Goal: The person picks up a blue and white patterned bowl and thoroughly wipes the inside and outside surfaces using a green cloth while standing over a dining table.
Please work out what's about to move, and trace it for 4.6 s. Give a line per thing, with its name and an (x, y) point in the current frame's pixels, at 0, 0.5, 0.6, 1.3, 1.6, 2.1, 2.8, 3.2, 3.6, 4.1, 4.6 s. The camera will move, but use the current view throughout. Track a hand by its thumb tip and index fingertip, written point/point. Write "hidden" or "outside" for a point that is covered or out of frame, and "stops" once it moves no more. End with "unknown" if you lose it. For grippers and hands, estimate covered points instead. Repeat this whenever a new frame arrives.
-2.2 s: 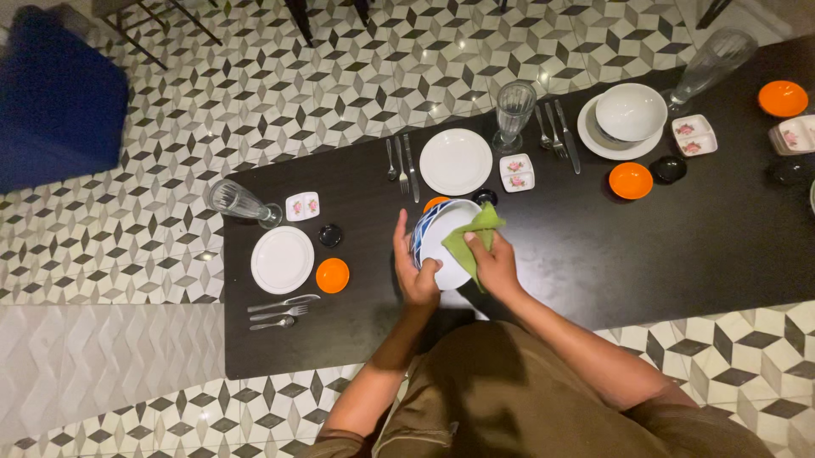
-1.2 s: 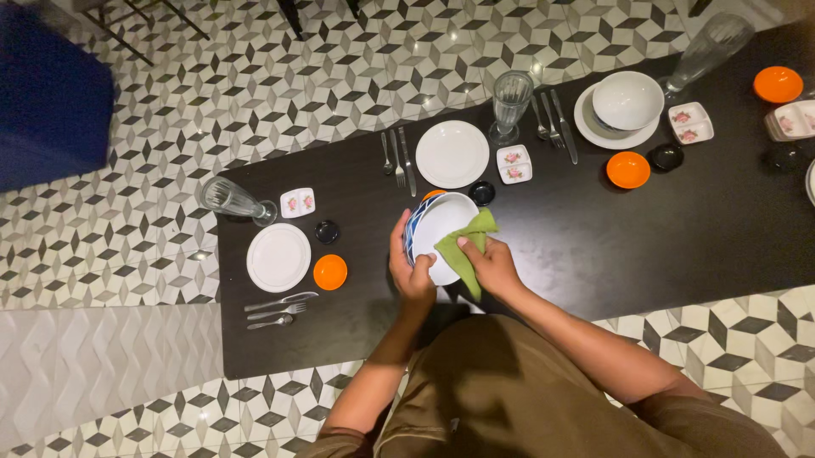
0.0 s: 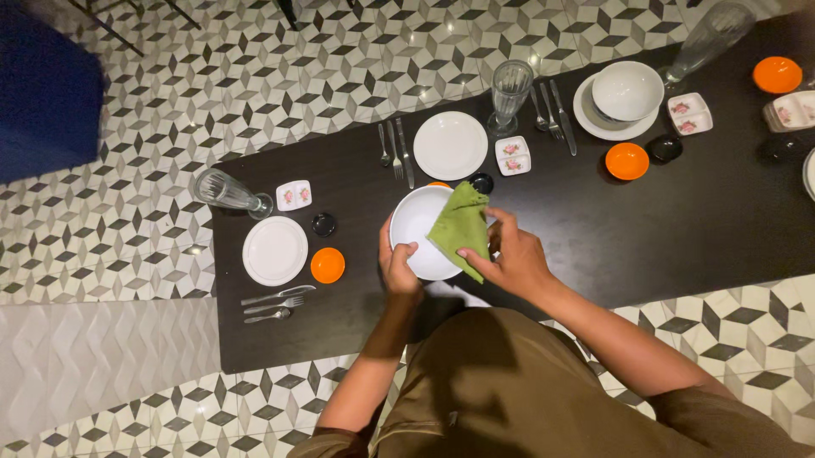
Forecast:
blue and white patterned bowl: (430, 233) (449, 246) (447, 245) (438, 218) (431, 227) (388, 239) (316, 255) (313, 262) (342, 272) (338, 252) (327, 253)
green cloth: (461, 228) (467, 244) (465, 243) (439, 260) (439, 253) (399, 258) (320, 254) (324, 271) (342, 255) (322, 267) (317, 276)
left hand: (409, 248)/(401, 209) (428, 257)/(424, 215) (425, 255)/(422, 215) (414, 218)/(407, 199) (402, 227)/(398, 209) (354, 239)/(356, 220) (289, 259)/(298, 231) (286, 255)/(298, 231) (314, 264)/(330, 236) (308, 255)/(316, 231) (294, 260)/(306, 235)
right hand: (467, 252)/(495, 205) (470, 262)/(464, 211) (470, 262)/(462, 208) (436, 303)/(431, 249) (432, 328)/(413, 257) (388, 320)/(388, 260) (300, 312)/(312, 251) (316, 334)/(321, 278) (362, 324)/(328, 259) (326, 297)/(309, 265) (310, 316)/(343, 294)

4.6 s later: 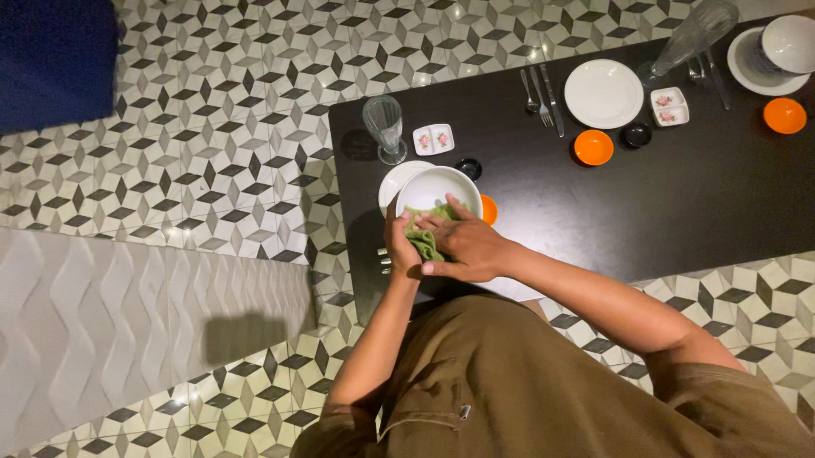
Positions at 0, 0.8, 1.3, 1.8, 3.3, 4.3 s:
blue and white patterned bowl: (438, 207) (441, 203) (471, 202) (504, 191) (523, 185) (526, 192)
green cloth: (429, 232) (449, 212) (485, 223) (508, 220) (526, 201) (546, 181)
left hand: (404, 214)/(411, 189) (416, 211)/(409, 180) (449, 211)/(440, 179) (478, 195)/(470, 169) (520, 193)/(493, 171) (512, 178)/(499, 164)
right hand: (430, 271)/(450, 252) (439, 267)/(443, 199) (491, 278)/(470, 220) (512, 272)/(497, 216) (582, 176)/(508, 187) (538, 235)/(521, 173)

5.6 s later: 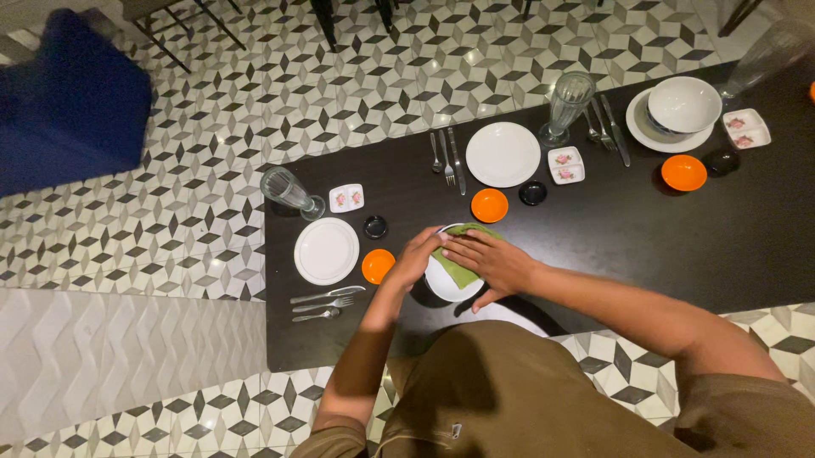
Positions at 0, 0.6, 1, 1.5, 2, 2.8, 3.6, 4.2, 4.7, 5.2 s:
blue and white patterned bowl: (457, 262) (453, 235) (446, 243) (442, 246) (438, 243) (438, 238) (439, 240) (436, 217) (444, 241) (434, 229)
green cloth: (461, 254) (453, 254) (453, 249) (452, 258) (447, 253) (458, 228) (460, 202) (433, 245) (461, 202) (454, 248)
left hand: (441, 236)/(449, 230) (440, 238)/(425, 221) (426, 228)/(421, 216) (422, 237)/(416, 223) (416, 232)/(412, 217) (417, 231)/(408, 216) (419, 224)/(412, 209) (411, 221)/(401, 200) (413, 231)/(416, 215) (409, 228)/(405, 212)
right hand: (476, 317)/(443, 252) (500, 233)/(437, 236) (454, 303)/(438, 249) (456, 293)/(434, 269) (454, 287)/(426, 266) (435, 283)/(428, 238) (449, 283)/(426, 232) (438, 276)/(416, 222) (458, 289)/(429, 221) (443, 307)/(422, 255)

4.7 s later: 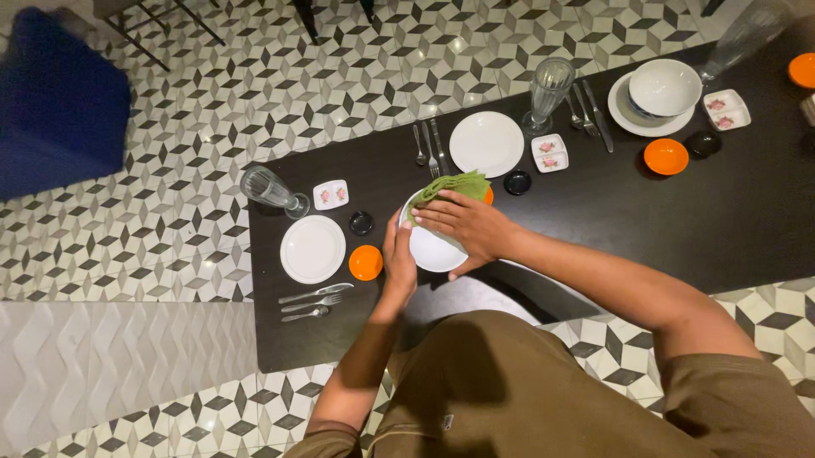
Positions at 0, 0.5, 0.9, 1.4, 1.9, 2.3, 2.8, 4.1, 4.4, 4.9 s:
blue and white patterned bowl: (437, 232) (427, 220) (426, 220) (430, 221) (420, 215) (420, 212) (445, 258) (455, 252) (453, 219) (438, 246)
green cloth: (452, 192) (447, 238) (446, 213) (441, 218) (460, 235) (514, 191) (435, 221) (446, 221) (478, 213) (442, 204)
left hand: (405, 223)/(408, 207) (401, 220)/(397, 204) (397, 219)/(397, 200) (395, 216)/(402, 199) (379, 209)/(394, 195) (374, 209)/(398, 195) (435, 245)/(435, 232) (433, 246)/(419, 211) (434, 234)/(407, 201) (428, 233)/(420, 194)
right hand: (452, 279)/(421, 212) (437, 298)/(415, 247) (424, 296)/(415, 214) (419, 287)/(408, 228) (445, 264)/(428, 238) (510, 209)/(498, 178) (459, 239)/(433, 208) (464, 232)/(452, 214) (470, 209)/(471, 202) (456, 212)/(447, 194)

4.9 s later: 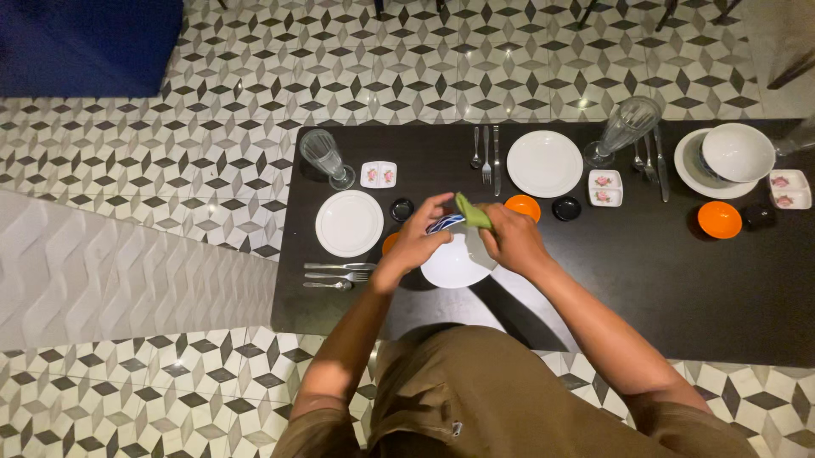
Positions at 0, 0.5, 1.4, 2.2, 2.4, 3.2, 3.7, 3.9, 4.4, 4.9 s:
blue and white patterned bowl: (457, 252) (430, 211) (402, 232) (413, 260) (406, 267) (397, 239) (391, 235) (393, 238) (391, 236) (382, 229)
green cloth: (472, 212) (457, 213) (438, 219) (452, 244) (437, 221) (403, 262) (412, 237) (396, 240) (404, 247) (396, 240)
left hand: (449, 237)/(449, 196) (405, 229)/(376, 189) (374, 245)/(367, 201) (415, 299)/(380, 289) (401, 258)/(383, 272) (346, 229)/(376, 223) (341, 226)/(370, 224) (345, 227)/(374, 225) (342, 226)/(370, 222) (338, 231)/(372, 236)
right hand: (484, 223)/(481, 203) (456, 208)/(454, 208) (431, 222)/(433, 215) (442, 243)/(444, 244) (435, 227)/(430, 221) (398, 278)/(408, 249) (409, 246)/(412, 221) (387, 264)/(410, 216) (399, 270)/(417, 223) (377, 261)/(400, 215)

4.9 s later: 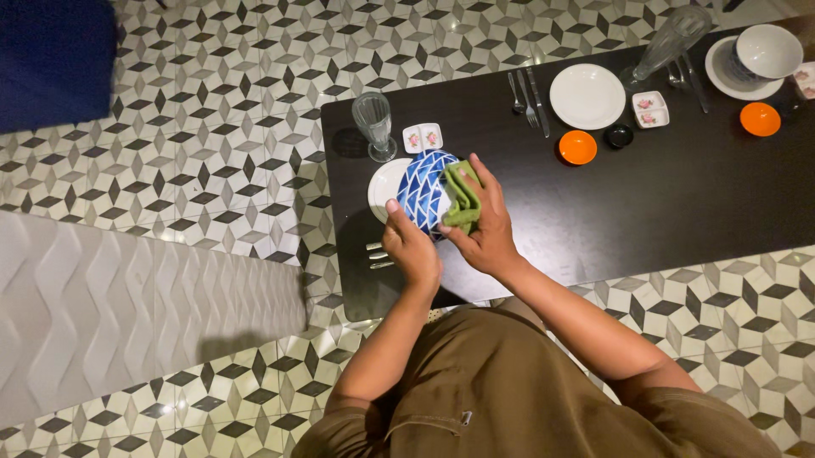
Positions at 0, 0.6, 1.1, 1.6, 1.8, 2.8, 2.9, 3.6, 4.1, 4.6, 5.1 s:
blue and white patterned bowl: (432, 193) (428, 200) (434, 201) (430, 200) (438, 227) (463, 230) (464, 226) (454, 221) (467, 196) (439, 215) (452, 209)
green cloth: (461, 196) (471, 194) (470, 230) (444, 201) (449, 208) (498, 214) (480, 218) (517, 218) (474, 237) (470, 209) (442, 212)
left hand: (389, 202)/(419, 204) (381, 202)/(411, 199) (379, 206)/(403, 192) (393, 206)/(419, 198) (407, 208)/(425, 233) (424, 195)/(439, 212) (451, 207)/(451, 221) (380, 198)/(417, 192) (435, 211)/(440, 189) (417, 226)/(418, 187) (429, 211)/(425, 189)
right hand: (442, 222)/(463, 169) (455, 223)/(460, 189) (457, 250)/(472, 213) (444, 222)/(436, 181) (449, 215)/(443, 171) (492, 205)/(492, 212) (470, 222)/(477, 214) (531, 204)/(507, 196) (456, 246)/(488, 225) (481, 243)/(457, 212) (452, 263)/(424, 230)

